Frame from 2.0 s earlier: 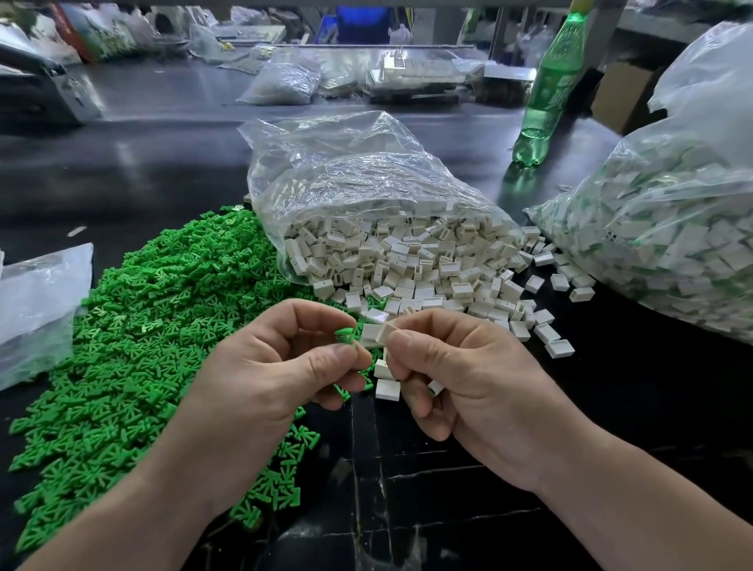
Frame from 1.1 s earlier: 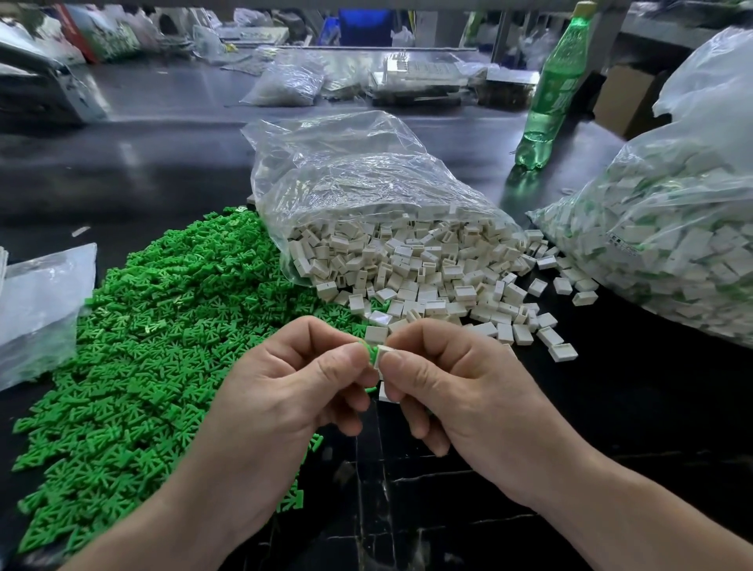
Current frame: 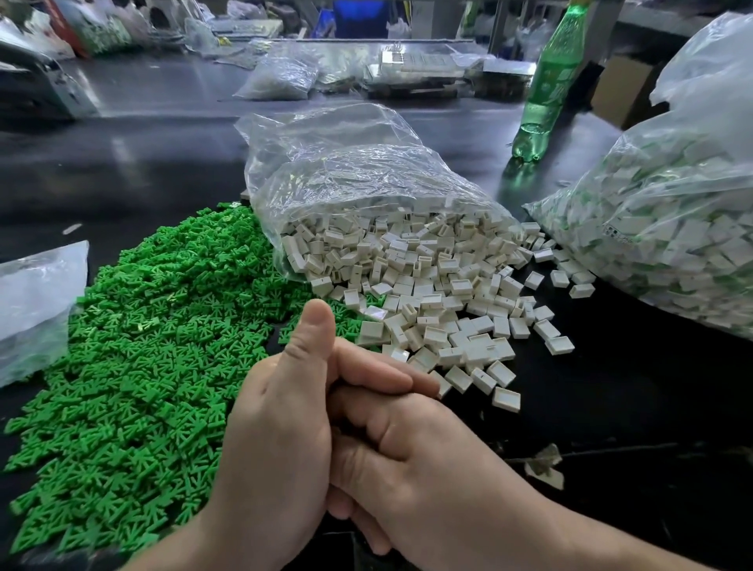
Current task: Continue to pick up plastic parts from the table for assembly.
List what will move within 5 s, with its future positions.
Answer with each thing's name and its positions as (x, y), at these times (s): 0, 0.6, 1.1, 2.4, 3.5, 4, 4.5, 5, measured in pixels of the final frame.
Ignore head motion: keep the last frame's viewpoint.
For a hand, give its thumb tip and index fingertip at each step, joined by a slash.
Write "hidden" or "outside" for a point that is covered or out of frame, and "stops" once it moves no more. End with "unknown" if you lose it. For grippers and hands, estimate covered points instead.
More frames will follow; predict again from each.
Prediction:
handful of assembled white-and-green parts: hidden (430, 419) (430, 425) hidden (431, 399) (429, 393) (446, 379) (435, 388)
white plastic housing: hidden hidden hidden (391, 385) (389, 361) (386, 354) (394, 332) (390, 345)
left hand: (319, 293)/(402, 385) (376, 378)/(379, 353) (370, 380)/(372, 365) (387, 400)/(381, 387) (395, 355)/(391, 344) (392, 371)/(379, 336) (328, 359)/(319, 363) (334, 354)/(341, 322)
right hand: (309, 432)/(287, 438) (379, 363)/(383, 384) (379, 372)/(382, 391) (395, 346)/(396, 350) (387, 348)/(364, 325) (384, 350)/(377, 355) (396, 332)/(391, 328) (388, 343)/(376, 342)

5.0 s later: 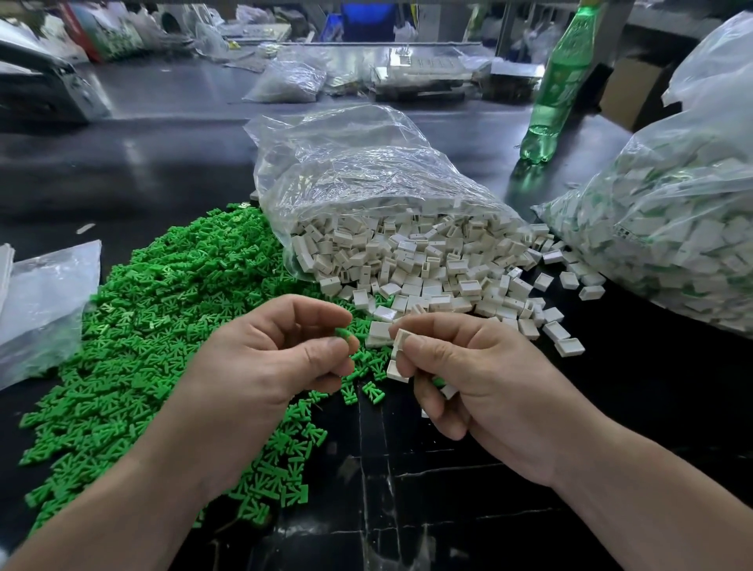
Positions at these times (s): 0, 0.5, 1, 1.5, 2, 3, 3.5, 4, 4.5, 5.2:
handful of assembled white-and-green parts: (445, 387) (443, 399) hidden hidden hidden hidden (424, 423) (444, 408) (492, 324) (465, 370)
white plastic housing: (400, 344) (387, 345) (390, 346) (389, 360) (387, 358) (380, 363) (376, 366) (400, 363) hidden hidden
green plastic clip: (345, 334) (350, 343) (376, 346) (380, 361) (379, 358) (371, 363) (367, 366) (389, 362) hidden hidden
left hand: (345, 352)/(352, 321) (357, 345)/(345, 339) (364, 348)/(370, 352) (366, 355)/(379, 373) (375, 360)/(385, 371) (328, 295)/(421, 391) (355, 313)/(390, 341) (394, 374)/(385, 360) (410, 409)/(420, 364) (396, 368)/(388, 364)
right hand: (398, 342)/(386, 341) (389, 346)/(396, 369) (392, 344)/(389, 368) (388, 355)/(393, 386) (387, 351)/(388, 385) (316, 427)/(309, 454) (363, 366)/(379, 401) (398, 360)/(410, 382) (473, 280)/(468, 288) (418, 315)/(426, 335)

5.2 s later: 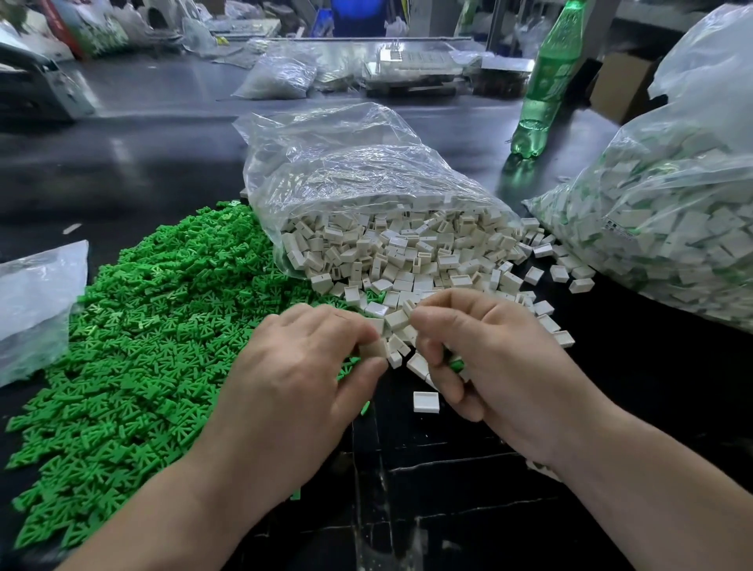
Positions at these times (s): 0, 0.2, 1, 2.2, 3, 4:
handful of assembled white-and-green parts: (455, 364) (443, 396) (432, 408) (448, 373) stops
white plastic housing: (372, 350) (379, 358) (382, 375) (397, 340) (405, 321) (400, 327)
left hand: (386, 363)/(379, 359) (399, 370)/(392, 343) (409, 408)/(407, 364) (367, 405)/(350, 402) (367, 374)/(369, 352) (366, 402)/(354, 389)
right hand: (408, 309)/(416, 330) (382, 339)/(382, 366) (379, 385)/(387, 385) (402, 331)/(387, 333) (399, 326)/(383, 329) (397, 331)/(390, 333)

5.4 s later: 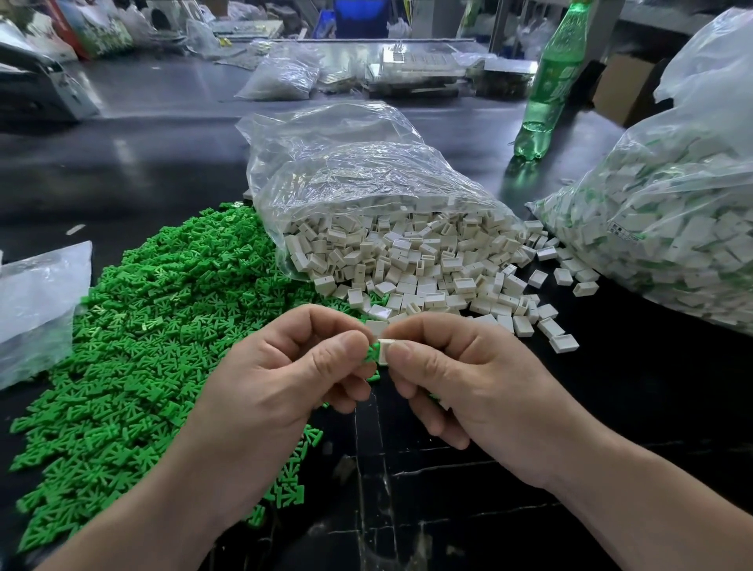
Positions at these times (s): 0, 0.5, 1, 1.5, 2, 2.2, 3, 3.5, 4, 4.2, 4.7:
handful of assembled white-and-green parts: hidden (444, 410) (440, 409) (441, 408) (439, 410) (438, 382) (478, 354) (468, 371) (435, 408) (435, 405) (458, 374)
white plastic housing: (386, 351) (385, 365) (383, 354) (384, 341) (382, 344) (401, 335) hidden hidden hidden hidden hidden
green plastic clip: (372, 351) (375, 366) (375, 354) (372, 340) (374, 344) (392, 335) hidden hidden hidden hidden hidden
white plastic housing: hidden hidden hidden hidden hidden hidden (431, 410) (399, 377) (387, 367) (388, 364) (412, 325)
left hand: (359, 347)/(367, 340) (376, 349)/(407, 344) (378, 342)/(407, 329) (371, 329)/(411, 317) (373, 336)/(406, 324) (358, 317)/(390, 311) (416, 427)/(433, 401) (409, 390)/(420, 360) (415, 375)/(404, 354) (413, 378)/(397, 358) (360, 398)/(339, 373)
right hand: (389, 349)/(375, 365) (388, 356)/(363, 370) (389, 344)/(357, 360) (387, 332)/(379, 382) (386, 332)/(375, 373) (400, 334)/(407, 365) (429, 296)/(424, 312) (426, 336)/(410, 328) (385, 356)/(379, 391) (384, 356)/(389, 378) (401, 344)/(407, 331)

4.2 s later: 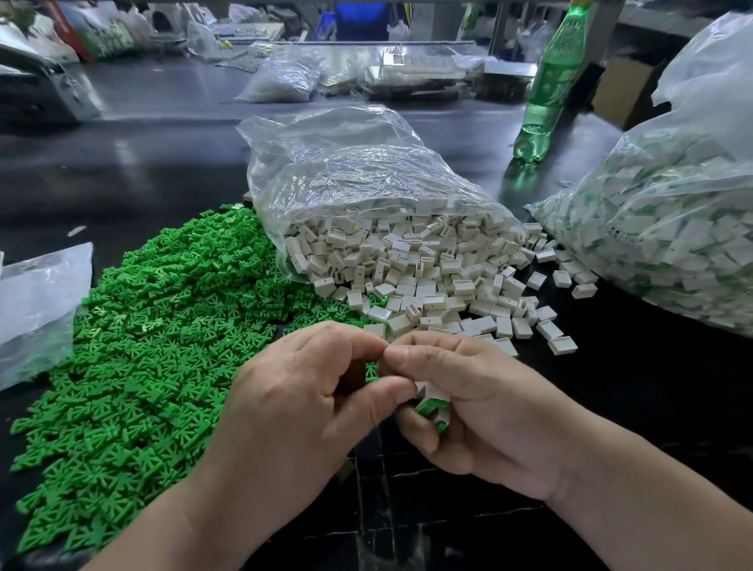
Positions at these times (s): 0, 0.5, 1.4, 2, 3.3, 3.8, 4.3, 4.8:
handful of assembled white-and-green parts: (433, 406) (456, 375) (447, 379) (433, 403) (434, 397) (415, 420) (394, 447) (371, 477)
white plastic housing: (387, 365) (411, 326) (397, 335) (379, 352) (385, 349) (385, 349) (382, 369) hidden
green plastic clip: hidden (342, 380) (334, 334) (360, 337) (370, 346) (375, 351) (378, 358) hidden
left hand: (411, 380)/(396, 359) (359, 399)/(338, 374) (332, 341)/(346, 319) (369, 352)/(358, 338) (362, 357)/(361, 351) (379, 349)/(377, 362) (380, 364)/(391, 381) (314, 294)/(396, 350)
right hand: (382, 357)/(387, 379) (400, 346)/(406, 332) (399, 338)/(390, 344) (384, 349)/(376, 367) (389, 344)/(381, 362) (387, 341)/(383, 367) (381, 355)/(383, 383) (329, 407)/(337, 442)

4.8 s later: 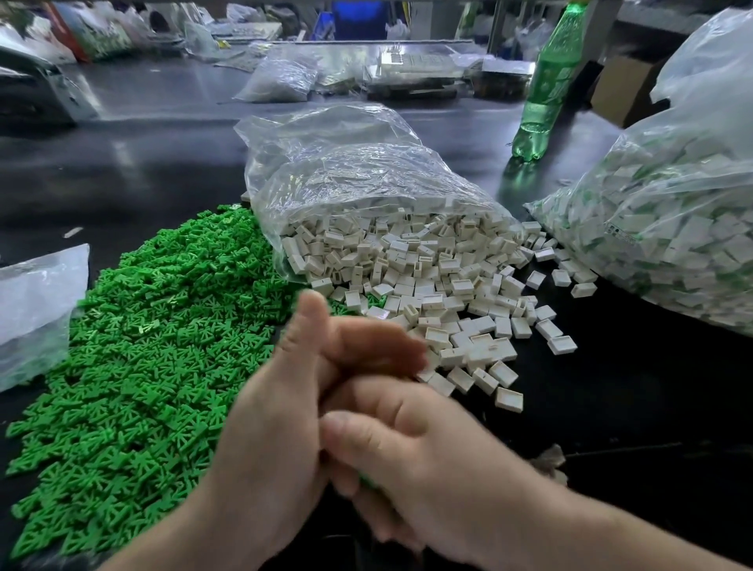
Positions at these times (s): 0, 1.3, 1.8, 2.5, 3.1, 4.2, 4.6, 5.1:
handful of assembled white-and-green parts: (367, 480) (427, 408) (464, 361) (437, 424) (450, 377) (441, 387) (441, 392) (438, 399)
white plastic housing: hidden hidden hidden (368, 330) (398, 328) (402, 352) (396, 348) (388, 352)
green plastic clip: hidden hidden hidden hidden hidden (342, 339) (350, 340) (370, 353)
left hand: (308, 296)/(393, 352) (373, 372)/(367, 367) (379, 381)/(392, 355) (369, 330)/(376, 340) (344, 378)/(325, 359) (334, 346)/(337, 338) (351, 365)/(364, 334) (369, 365)/(371, 349)
right hand: (325, 410)/(333, 446) (387, 366)/(396, 390) (417, 310)/(425, 326) (372, 370)/(359, 321) (397, 321)/(403, 350) (392, 341)/(377, 340) (390, 348)/(372, 340) (378, 350)/(381, 356)

